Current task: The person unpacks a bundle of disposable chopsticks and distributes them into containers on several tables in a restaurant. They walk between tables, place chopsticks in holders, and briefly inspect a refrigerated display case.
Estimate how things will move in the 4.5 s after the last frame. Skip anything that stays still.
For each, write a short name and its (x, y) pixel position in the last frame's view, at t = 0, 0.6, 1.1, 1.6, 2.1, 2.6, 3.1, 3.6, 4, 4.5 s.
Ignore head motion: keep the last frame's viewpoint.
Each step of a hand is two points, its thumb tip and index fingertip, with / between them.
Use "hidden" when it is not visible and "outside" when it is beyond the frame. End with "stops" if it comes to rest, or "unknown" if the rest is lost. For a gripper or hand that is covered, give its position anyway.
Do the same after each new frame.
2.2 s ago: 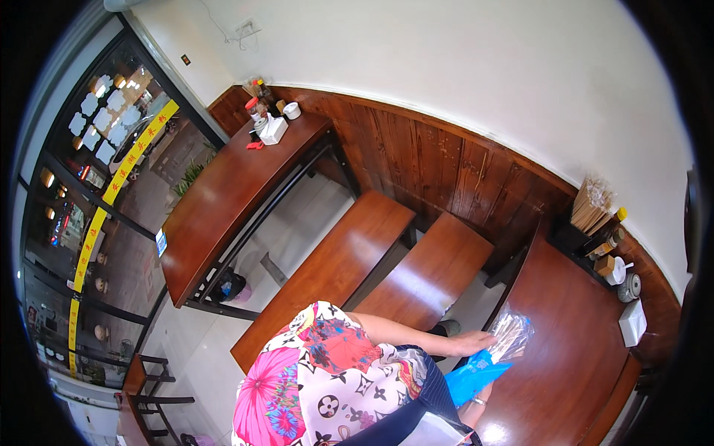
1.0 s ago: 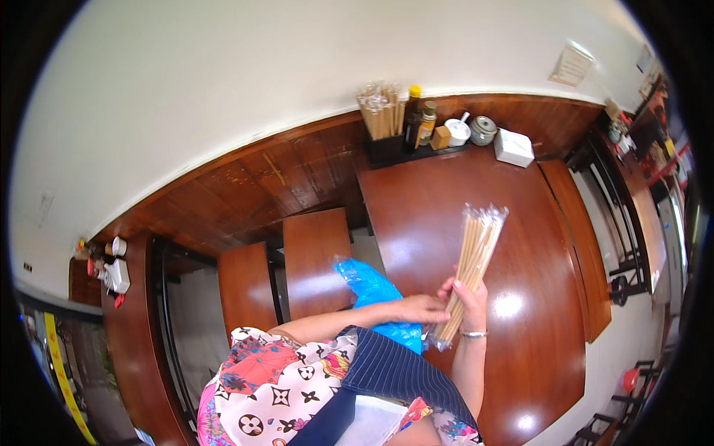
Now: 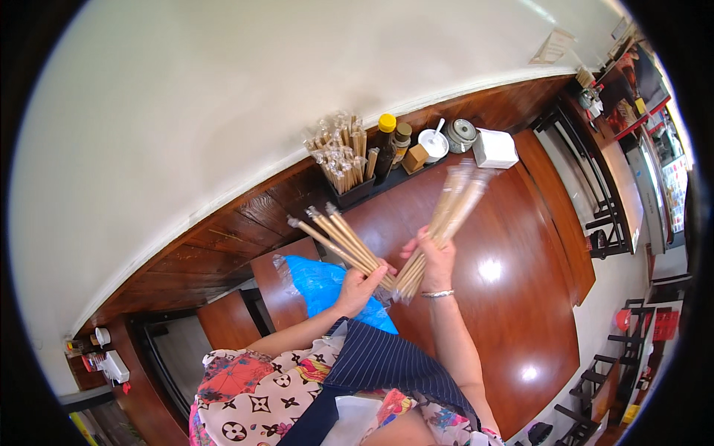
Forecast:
blue plastic bag: (329, 290) (301, 281) (299, 278) (302, 269) (300, 247) (300, 245) (371, 271) (445, 361) (472, 387) (496, 415)
large bundle of wrapped chopsticks: (440, 231) (411, 143) (370, 165) (346, 152) (346, 152) (346, 152) (346, 152) (346, 152) hidden hidden
small bundle of wrapped chopsticks: (346, 246) (311, 235) (304, 231) (313, 217) (311, 198) (302, 201) (437, 295) (493, 396) (486, 416) (505, 427)
left hand: (383, 268)/(390, 269) (343, 249)/(349, 250) (336, 243)/(343, 245) (340, 232)/(347, 234) (342, 210)/(348, 210) (339, 207)/(345, 209) (415, 328)/(413, 327) (472, 365)/(472, 363) (500, 377)/(495, 378) (523, 404)/(522, 402)
right hand: (418, 233)/(419, 231) (374, 140)/(376, 142) (353, 175)/(362, 172) (349, 149)/(382, 108) (334, 134)/(348, 116) (366, 141)/(371, 115) (434, 291)/(424, 283) (499, 387)/(489, 391) (487, 411)/(480, 411) (497, 432)/(498, 422)

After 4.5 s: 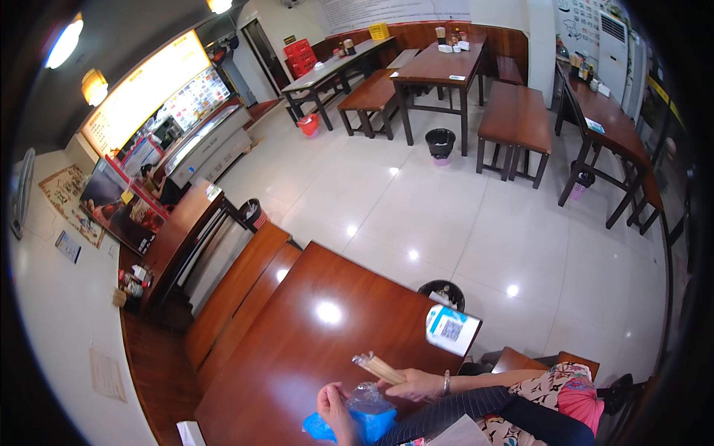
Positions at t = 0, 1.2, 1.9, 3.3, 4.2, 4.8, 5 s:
blue plastic bag: (357, 421) (469, 289) (595, 223) (685, 273) hidden hidden hidden
small bundle of wrapped chopsticks: (385, 372) (473, 274) (608, 221) hidden hidden hidden hidden
left hand: (334, 389)/(337, 385) (456, 248)/(464, 251) (588, 227)/(589, 204) unknown
right hand: (387, 393)/(380, 389) (482, 288)/(478, 284) (603, 219)/(601, 227) (686, 271)/(684, 268) unknown

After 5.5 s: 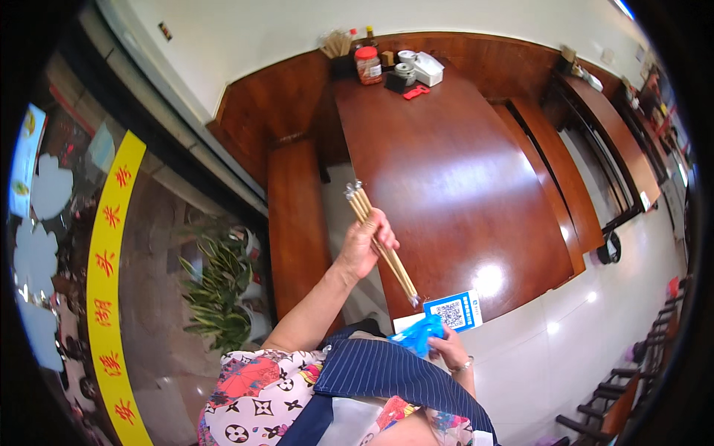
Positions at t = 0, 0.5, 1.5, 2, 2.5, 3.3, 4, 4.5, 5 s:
blue plastic bag: (419, 334) (448, 319) (416, 254) (422, 248) (429, 258) (431, 262) (431, 268) (424, 252) (426, 256)
small bundle of wrapped chopsticks: (382, 242) (427, 285) (314, 115) (322, 54) (326, 44) hidden hidden hidden hidden
left hand: (373, 210)/(380, 226) (444, 274)/(439, 281) (316, 91)/(318, 95) (316, 39)/(318, 41) (326, 31)/(328, 33) (345, 47)/(325, 37) (351, 48)/(342, 32) (340, 32)/(338, 26) (341, 53)/(341, 52)
right hand: (428, 341)/(428, 330) (464, 320)/(463, 317) (420, 253)/(427, 257) (427, 245)/(432, 248) (434, 256)/(431, 260) (437, 260)/(434, 266) (437, 261)/(440, 275) (431, 246)/(433, 257) (433, 250)/(436, 263)

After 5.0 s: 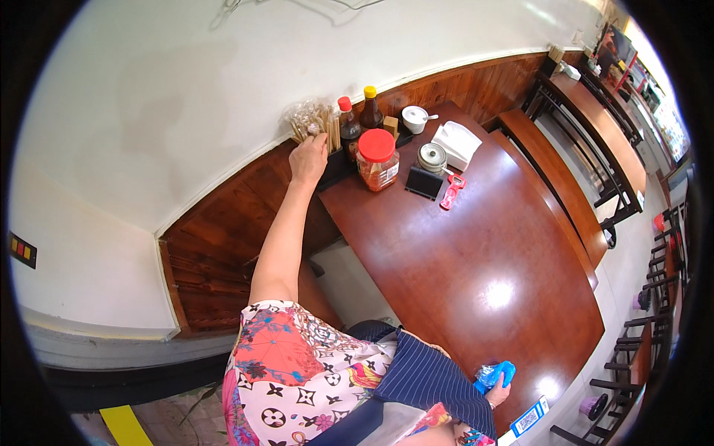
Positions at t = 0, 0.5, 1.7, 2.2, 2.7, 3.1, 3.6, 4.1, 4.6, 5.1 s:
blue plastic bag: (494, 376) (493, 378) (491, 380) (487, 375) (496, 381) (509, 408) (519, 419) (537, 415) (531, 402) (537, 395)
single wrapped pair of chopsticks: hidden hidden hidden (441, 189) (539, 345) (536, 396) (527, 438) outside outside (571, 427)
left hand: (324, 143)/(323, 140) (310, 142)/(309, 129) (304, 115)/(298, 120) (406, 184)/(405, 185) (520, 337)/(521, 337) (509, 402)/(515, 398) (521, 417)/(527, 392) (541, 405)/(544, 395) (528, 397)/(534, 389) (536, 392)/(540, 384)
right hand: (502, 373)/(503, 376) (503, 373)/(503, 377) (503, 373)/(503, 376) (501, 373)/(495, 372) (508, 389)/(495, 393) (512, 410)/(510, 402) (526, 423)/(521, 419) (537, 437)/(535, 429) outside (558, 438)/(563, 428)

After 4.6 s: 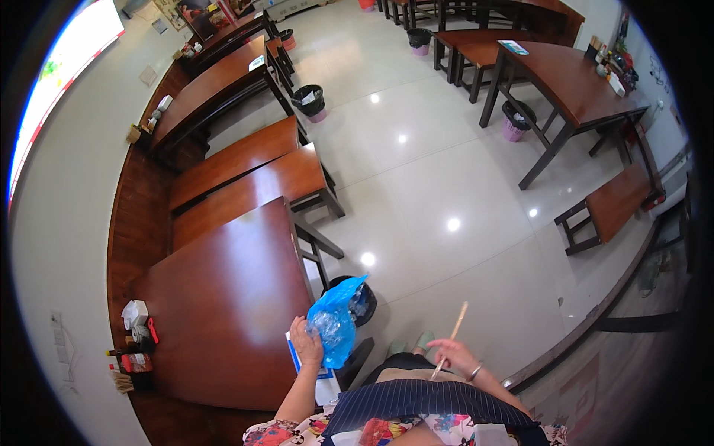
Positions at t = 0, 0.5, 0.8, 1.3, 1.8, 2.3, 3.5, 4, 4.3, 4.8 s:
blue plastic bag: (336, 320) (330, 310) (379, 201) (376, 117) (368, 68) (340, 39) (333, 30) (322, 22) stops
single wrapped pair of chopsticks: (451, 339) (440, 241) (444, 156) (400, 97) (366, 54) (378, 29) (394, 39) (380, 21) (375, 14) (369, 7)
left hand: (316, 329)/(306, 322) (315, 317)/(306, 310) (367, 213)/(357, 204) (361, 122)/(350, 122) (355, 69)/(352, 74) (331, 38)/(330, 41) (329, 27)/(326, 29) (316, 37)/(314, 40) (313, 16)/(312, 17) (317, 20)/(315, 22)
right hand: (440, 349)/(429, 344) (441, 275)/(428, 263) (453, 183)/(450, 161) (415, 107)/(410, 109) (378, 57)/(376, 62) (386, 32)/(383, 34) (394, 39)/(395, 41) (382, 21)/(382, 22) (379, 21)/(381, 22) (371, 7)/(371, 9)

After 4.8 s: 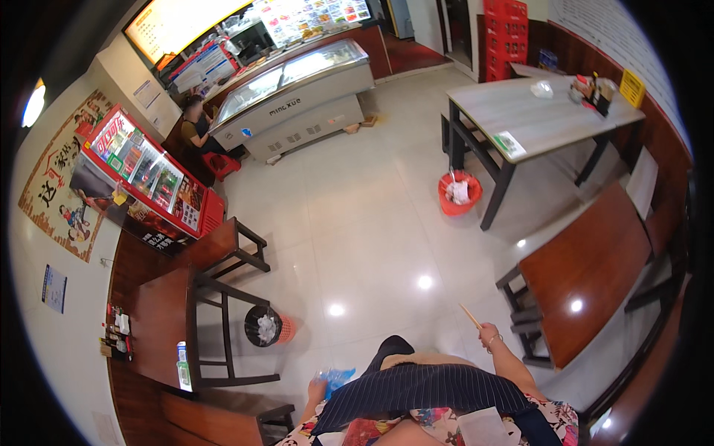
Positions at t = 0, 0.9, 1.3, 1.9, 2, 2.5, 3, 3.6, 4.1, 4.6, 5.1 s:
blue plastic bag: (334, 380) (336, 215) (337, 206) (383, 81) (388, 80) (385, 68) (381, 56) (360, 57) stops
single wrapped pair of chopsticks: (472, 318) (446, 188) (434, 149) (430, 105) (429, 99) (426, 76) (394, 60) (359, 45) (319, 23) (297, 41) (287, 46)
left hand: (328, 382)/(323, 380) (329, 209)/(324, 209) (331, 200)/(329, 204) (384, 77)/(382, 78) (390, 74)/(388, 76) (385, 64)/(384, 68) (379, 52)/(377, 54) (354, 57)/(354, 59) stops
right hand: (479, 331)/(476, 330) (454, 218)/(453, 222) (441, 153)/(440, 156) (445, 138)/(445, 141) (448, 135)/(449, 138) (433, 80)/(432, 81) (429, 77)/(431, 78) (367, 40)/(369, 43) (326, 19)/(326, 19) (300, 36)/(301, 37) (291, 43)/(292, 44)

